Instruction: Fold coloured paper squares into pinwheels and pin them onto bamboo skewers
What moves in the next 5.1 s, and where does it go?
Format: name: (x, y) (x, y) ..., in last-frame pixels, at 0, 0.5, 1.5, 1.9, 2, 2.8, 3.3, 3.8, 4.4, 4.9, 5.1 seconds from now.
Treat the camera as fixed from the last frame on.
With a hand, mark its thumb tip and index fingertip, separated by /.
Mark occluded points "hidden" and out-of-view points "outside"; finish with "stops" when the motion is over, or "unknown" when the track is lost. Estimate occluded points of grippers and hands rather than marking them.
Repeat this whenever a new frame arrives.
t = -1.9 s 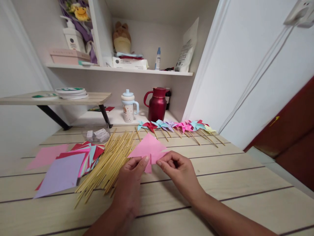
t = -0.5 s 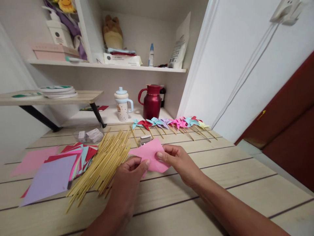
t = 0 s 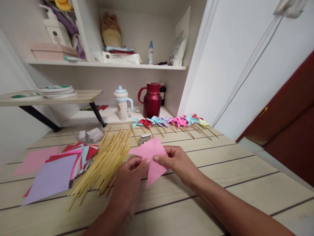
pink paper square: (152, 157) (151, 156) (144, 153) (143, 152) (143, 150) (143, 151) (142, 152) (153, 157) (156, 158) (159, 149) (156, 152)
left hand: (152, 158)/(151, 164) (151, 159)/(153, 163) (146, 154)/(148, 152) (144, 154)/(145, 158) (146, 156)/(146, 162) (150, 156)/(150, 167) (148, 156)/(149, 167) (152, 161)/(153, 169) (152, 162)/(151, 156) (152, 154)/(151, 148) (157, 156)/(154, 149)
right hand: (154, 158)/(153, 161) (155, 154)/(154, 158) (157, 157)/(154, 154) (153, 162)/(152, 165) (154, 159)/(154, 162) (155, 158)/(156, 163) (154, 158)/(156, 164) (155, 162)/(154, 138) (154, 159)/(156, 160) (160, 148)/(157, 146) (156, 152)/(153, 149)

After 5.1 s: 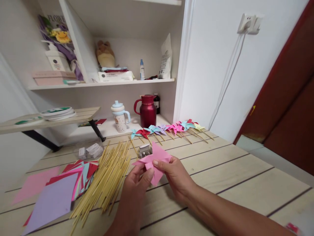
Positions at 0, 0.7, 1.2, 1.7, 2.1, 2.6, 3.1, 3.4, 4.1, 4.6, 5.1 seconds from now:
pink paper square: (155, 162) (153, 164) (142, 162) (144, 162) (144, 162) (145, 162) (146, 163) (146, 163) (151, 170) (154, 168) (157, 159)
left hand: (156, 166)/(153, 159) (152, 168)/(153, 166) (141, 163)/(142, 164) (141, 164)/(146, 164) (142, 165)/(145, 171) (144, 167)/(147, 175) (146, 168)/(147, 176) (146, 168)/(147, 177) (148, 173)/(154, 176) (147, 169)/(146, 163) (158, 169)/(158, 160)
right hand: (154, 163)/(152, 160) (153, 165)/(149, 161) (159, 155)/(155, 150) (155, 175)/(145, 170) (151, 177)/(150, 178) (152, 168)/(158, 175) (152, 168)/(159, 174) (151, 169)/(159, 177) (150, 176)/(150, 166) (153, 167)/(156, 167) (159, 156)/(161, 161)

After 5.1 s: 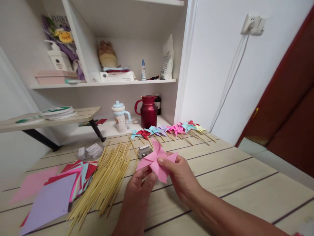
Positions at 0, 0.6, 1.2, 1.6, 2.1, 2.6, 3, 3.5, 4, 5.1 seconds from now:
pink paper square: (157, 161) (152, 168) (132, 164) (136, 168) (141, 168) (142, 169) (141, 170) (142, 172) (142, 172) (145, 173)
left hand: (158, 172)/(158, 162) (153, 170)/(154, 165) (131, 163)/(136, 166) (135, 165)/(139, 171) (138, 167)/(146, 172) (137, 165)/(145, 169) (139, 167)/(145, 172) (141, 170)/(144, 178) (142, 171)/(144, 182) (147, 174)/(148, 175)
right hand: (159, 159)/(161, 163) (152, 166)/(156, 169) (156, 167)/(156, 146) (150, 181)/(142, 174) (150, 179)/(150, 183) (160, 155)/(157, 160) (155, 169)/(158, 172) (155, 171)/(152, 161) (153, 174)/(152, 175) (152, 175)/(157, 179)

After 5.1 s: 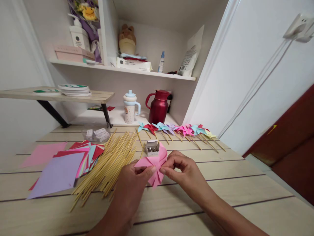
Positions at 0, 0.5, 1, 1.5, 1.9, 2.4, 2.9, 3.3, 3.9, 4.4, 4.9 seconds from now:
pink paper square: (154, 165) (155, 164) (152, 164) (151, 165) (147, 164) (146, 163) (147, 165) (148, 165) (148, 164) (151, 164) (155, 167)
left hand: (156, 166)/(156, 167) (158, 166)/(155, 167) (155, 165)/(155, 173) (156, 163)/(157, 167) (153, 163)/(152, 166) (151, 162)/(151, 164) (153, 164)/(152, 167) (152, 163)/(152, 169) (152, 162)/(151, 170) (152, 161)/(152, 169) (156, 165)/(156, 171)
right hand: (162, 168)/(166, 173) (161, 169)/(167, 175) (162, 165)/(163, 157) (166, 155)/(157, 156) (157, 174)/(156, 155) (160, 164)/(162, 160) (159, 172)/(159, 156) (155, 176)/(159, 155) (161, 170)/(158, 158) (168, 158)/(161, 151) (161, 168)/(156, 159)

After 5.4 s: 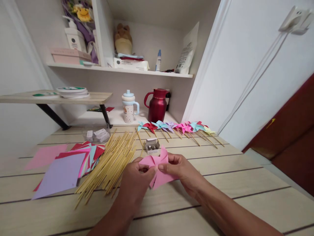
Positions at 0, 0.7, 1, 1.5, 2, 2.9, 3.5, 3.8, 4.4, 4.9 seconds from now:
pink paper square: (157, 167) (159, 160) (158, 161) (158, 163) (145, 158) (149, 161) (154, 164) (148, 160) (148, 158) (151, 158)
left hand: (158, 167)/(157, 172) (159, 158)/(163, 161) (158, 159)/(162, 164) (159, 161)/(160, 168) (144, 153)/(144, 157) (152, 158)/(150, 166) (155, 161)/(154, 169) (148, 156)/(149, 161) (149, 155)/(151, 162) (150, 156)/(155, 161)
right hand: (159, 167)/(156, 165) (162, 160)/(160, 161) (161, 161)/(159, 162) (159, 163)/(158, 164) (164, 157)/(166, 155) (157, 167)/(159, 169) (156, 169)/(163, 176) (162, 169)/(164, 149) (161, 168)/(159, 171) (160, 164)/(160, 169)

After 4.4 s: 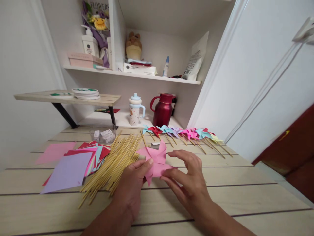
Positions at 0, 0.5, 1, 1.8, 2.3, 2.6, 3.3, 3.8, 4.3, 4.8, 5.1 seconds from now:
pink paper square: (155, 162) (157, 162) (158, 163) (158, 165) (163, 165) (164, 166) (166, 167) (166, 166) (165, 167) stops
left hand: (156, 159)/(157, 167) (157, 160)/(161, 166) (158, 162)/(159, 171) (160, 164)/(159, 172) (165, 166)/(162, 174) (166, 166)/(163, 176) (168, 167)/(164, 182) (170, 168)/(172, 170) (164, 166)/(165, 175) (163, 166)/(162, 179) (164, 167)/(165, 172)
right hand: (167, 173)/(165, 176) (166, 169)/(166, 174) (166, 169)/(167, 173) (164, 170)/(167, 172) (165, 171)/(162, 157) (167, 170)/(165, 168) (168, 166)/(167, 174) (169, 165)/(170, 173) (167, 167)/(170, 175) (165, 169)/(167, 175) (166, 168)/(170, 176)

